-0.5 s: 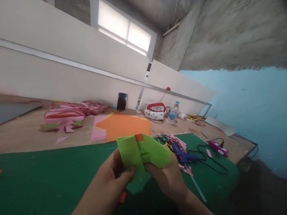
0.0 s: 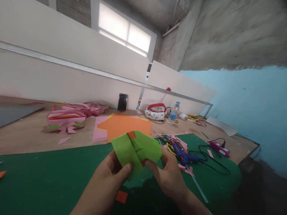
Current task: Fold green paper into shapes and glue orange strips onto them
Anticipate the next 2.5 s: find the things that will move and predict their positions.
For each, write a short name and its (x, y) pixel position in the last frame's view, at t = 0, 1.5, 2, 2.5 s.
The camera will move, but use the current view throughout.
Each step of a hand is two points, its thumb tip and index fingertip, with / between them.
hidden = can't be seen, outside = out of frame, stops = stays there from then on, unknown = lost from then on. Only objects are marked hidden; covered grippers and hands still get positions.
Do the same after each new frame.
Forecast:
green folded paper with orange strip: (136, 151) (123, 162) (125, 163) (125, 155)
right hand: (146, 162)/(143, 151) (151, 163)/(150, 156) (152, 162)/(152, 156) (154, 160)/(151, 151)

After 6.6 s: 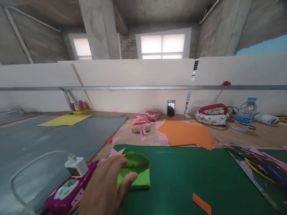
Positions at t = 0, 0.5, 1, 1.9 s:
green folded paper with orange strip: (135, 171) (146, 162) stops
left hand: (133, 173)/(125, 155) (137, 186)/(138, 171) (162, 153)/(158, 141) (210, 212)/(205, 209)

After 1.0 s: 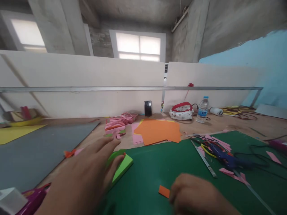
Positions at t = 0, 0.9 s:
left hand: (123, 157)/(122, 146) (172, 198)/(169, 197)
right hand: (173, 195)/(181, 200) (157, 144)/(157, 139)

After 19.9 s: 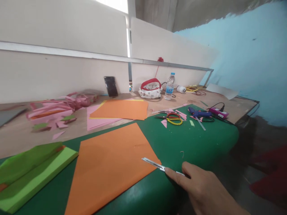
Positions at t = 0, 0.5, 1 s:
silver craft knife: (161, 168) (172, 160) (160, 145)
right hand: (184, 191)/(166, 171) (198, 176)/(176, 163) (179, 147)/(165, 146)

